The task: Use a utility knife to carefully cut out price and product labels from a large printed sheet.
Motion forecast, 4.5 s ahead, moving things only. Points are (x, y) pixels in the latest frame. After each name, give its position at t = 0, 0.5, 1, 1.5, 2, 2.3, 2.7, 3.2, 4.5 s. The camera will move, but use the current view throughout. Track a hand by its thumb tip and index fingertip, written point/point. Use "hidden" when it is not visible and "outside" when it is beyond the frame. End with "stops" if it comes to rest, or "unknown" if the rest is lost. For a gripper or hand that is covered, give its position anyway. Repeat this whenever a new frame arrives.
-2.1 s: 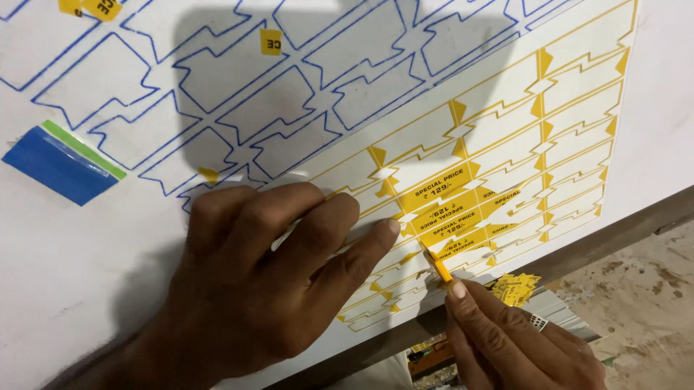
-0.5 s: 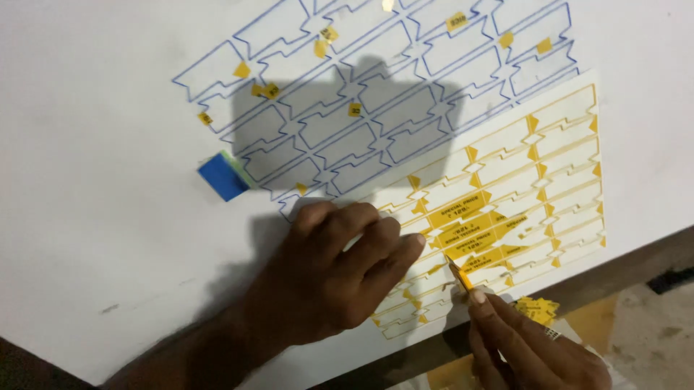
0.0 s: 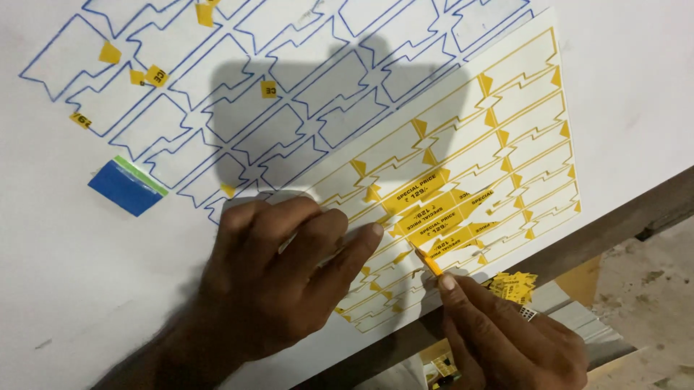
yellow utility knife: (434, 266) (428, 273) (438, 264) (437, 263) (437, 268) (434, 271) (448, 279) (523, 248) (637, 136)
yellow printed label sheet: (425, 212) (425, 212) (425, 212) (425, 212) (425, 212) (425, 212) (425, 212) (425, 212) (459, 194)
left hand: (351, 255)/(366, 226) (349, 249)/(372, 225) (350, 246)/(370, 220) (354, 242)/(371, 215) (349, 245)/(362, 214) (350, 241)/(360, 213) (348, 242)/(353, 213) (344, 244)/(355, 219) (326, 221)/(283, 169)
right hand: (449, 314)/(449, 279) (453, 319)/(443, 281) (462, 304)/(457, 270) (458, 303)/(450, 267) (448, 310)/(445, 273) (441, 309)/(441, 278) (446, 309)/(457, 280) (528, 271)/(539, 257) (636, 133)/(649, 122)

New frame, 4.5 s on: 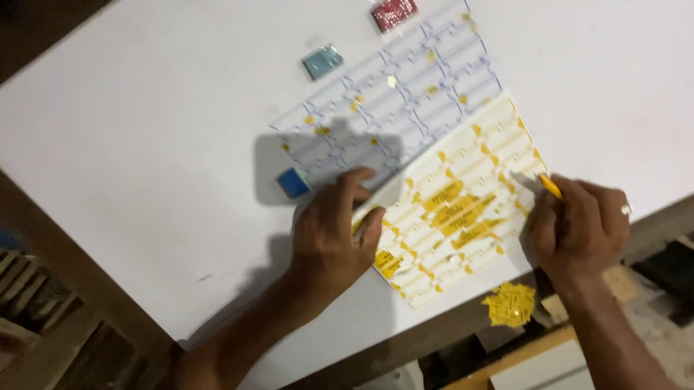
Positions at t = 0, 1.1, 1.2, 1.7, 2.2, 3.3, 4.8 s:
yellow utility knife: (553, 188) (552, 170) (550, 169) (544, 167) (548, 161) (421, 127) (440, 141)
yellow printed label sheet: (451, 206) (385, 96) (388, 105) (397, 90) (389, 90) (375, 100) (375, 100)
left hand: (382, 211)/(370, 177) (339, 185)/(333, 151) (350, 219)/(351, 183) (327, 182)/(327, 158) (336, 194)/(334, 168) (358, 174)/(341, 144) (353, 179)/(360, 147)
right hand: (553, 188)/(555, 180) (553, 171)/(561, 156) (551, 171)/(558, 155) (552, 171)/(553, 161) (554, 168)/(556, 152) (429, 133)/(398, 114) (472, 138)/(436, 133)

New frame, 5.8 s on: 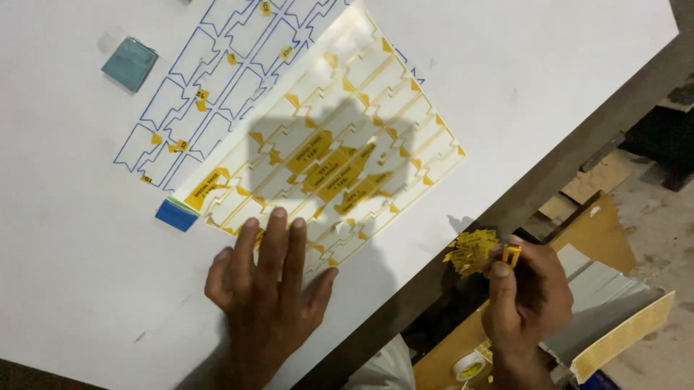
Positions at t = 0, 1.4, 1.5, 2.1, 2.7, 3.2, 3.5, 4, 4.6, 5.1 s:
yellow utility knife: (511, 256) (422, 164) (421, 162) (418, 159) (416, 157) (415, 172) (367, 213) (408, 186) (371, 150) (353, 161)
yellow printed label sheet: (327, 165) (347, 187) (347, 187) (347, 187) (347, 187) (327, 193) (305, 207) (296, 242) (282, 224) (282, 224)
left hand: (329, 265)/(294, 219) (262, 256)/(247, 255) (258, 259)/(246, 256) (249, 262)/(226, 229) (231, 236)/(214, 218) (237, 217)/(230, 207) (240, 220)/(230, 211) (311, 180)/(315, 143) (308, 184)/(324, 136) (306, 180)/(309, 147)
right hand: (509, 261)/(519, 241) (421, 177)/(429, 151) (413, 174)/(425, 151) (418, 169)/(422, 145) (417, 167)/(417, 143) (421, 185)/(422, 153) (393, 220)/(380, 192) (408, 205)/(416, 169) (388, 188)/(377, 143) (378, 200)/(364, 162)

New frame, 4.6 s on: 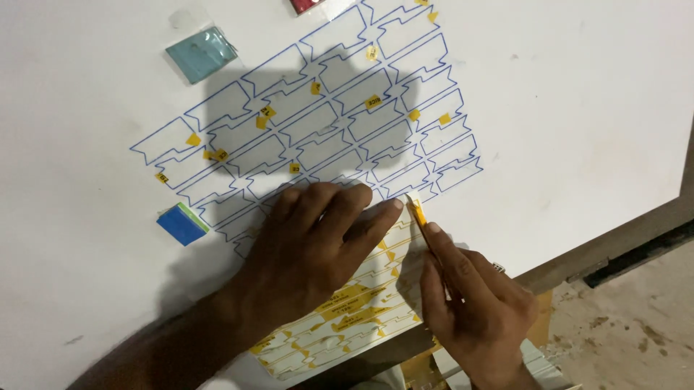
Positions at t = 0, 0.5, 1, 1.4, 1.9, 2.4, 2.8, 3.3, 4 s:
yellow utility knife: (422, 220) (401, 225) (395, 223) (428, 233) (414, 213) (422, 223) (425, 229) (422, 215) (441, 232)
left hand: (358, 242)/(387, 202) (359, 239)/(371, 209) (360, 235)/(373, 205) (360, 233)/(376, 204) (357, 229)/(386, 195) (357, 229)/(374, 201) (364, 233)/(372, 207) (362, 238)/(371, 209) (364, 234)/(376, 207)
right hand: (429, 258)/(434, 218) (416, 267)/(416, 233) (408, 268)/(405, 231) (430, 274)/(435, 239) (424, 257)/(425, 221) (449, 249)/(445, 229) (442, 245)/(442, 231) (444, 236)/(444, 216) (450, 245)/(457, 228)

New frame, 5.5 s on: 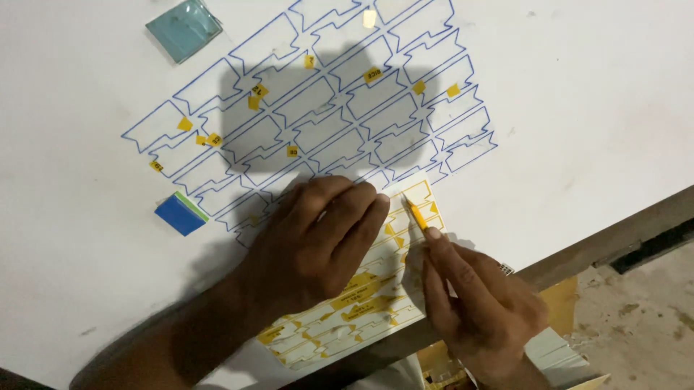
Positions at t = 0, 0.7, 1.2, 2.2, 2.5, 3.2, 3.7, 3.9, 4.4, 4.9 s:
yellow utility knife: (421, 220) (414, 220) (439, 212) (491, 216) (470, 236) (522, 240) (474, 330) (455, 321) (485, 318) outside
yellow printed label sheet: (349, 286) (349, 286) (349, 286) (349, 286) (349, 286) (349, 286) (315, 289) (334, 300) (335, 302) (336, 310)
small whitish strip cut from the sheet: hidden hidden hidden hidden (427, 192) (438, 208) (405, 286) (391, 283) (427, 273) (383, 372)
left hand: (367, 230)/(379, 197) (365, 224)/(382, 188) (369, 230)/(390, 188) (367, 230)/(396, 185) (369, 231)/(401, 190) (374, 240)/(387, 208) (351, 300)/(352, 277) (356, 318)/(372, 291) (323, 299)/(327, 285) (378, 389)/(372, 385)
right hand: (431, 253)/(440, 225) (427, 260)/(431, 228) (457, 232)/(457, 218) (491, 222)/(498, 212) (462, 212)/(474, 192) (447, 217)/(455, 202) (426, 292)/(432, 289) (406, 295)/(411, 289) (430, 280)/(433, 281) (390, 382)/(399, 380)

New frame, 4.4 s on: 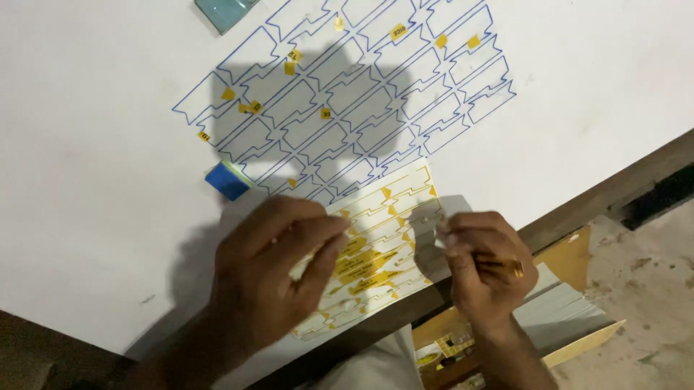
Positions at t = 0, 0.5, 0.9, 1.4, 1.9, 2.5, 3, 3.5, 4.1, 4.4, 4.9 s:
yellow utility knife: (501, 265) (447, 374) (438, 389) (465, 365) (451, 360) (568, 273) (569, 201) (571, 213) (416, 141) (431, 131) (426, 145)
small whitish strip cut from the sheet: (441, 230) (403, 331) (398, 347) (404, 354) (398, 374) (482, 253) (474, 187) (470, 191) (338, 158) (341, 149) (323, 143)
left hand: (345, 250)/(349, 234) (400, 347)/(394, 344) (393, 364)/(389, 362) (396, 370)/(390, 365) (395, 386)/(389, 375) (179, 272)/(165, 259) (167, 237)/(128, 179) (212, 274)/(218, 221) (249, 223)/(247, 189) (270, 191)/(269, 161) (290, 194)/(296, 144)
right hand: (445, 235)/(447, 237) (411, 340)/(420, 337) (409, 363)/(408, 356) (415, 367)/(423, 350) (408, 377)/(425, 360) (489, 261)/(518, 259) (485, 185)/(531, 170) (482, 199)/(530, 172) (360, 161)/(392, 108) (363, 149)/(412, 99) (352, 151)/(407, 110)

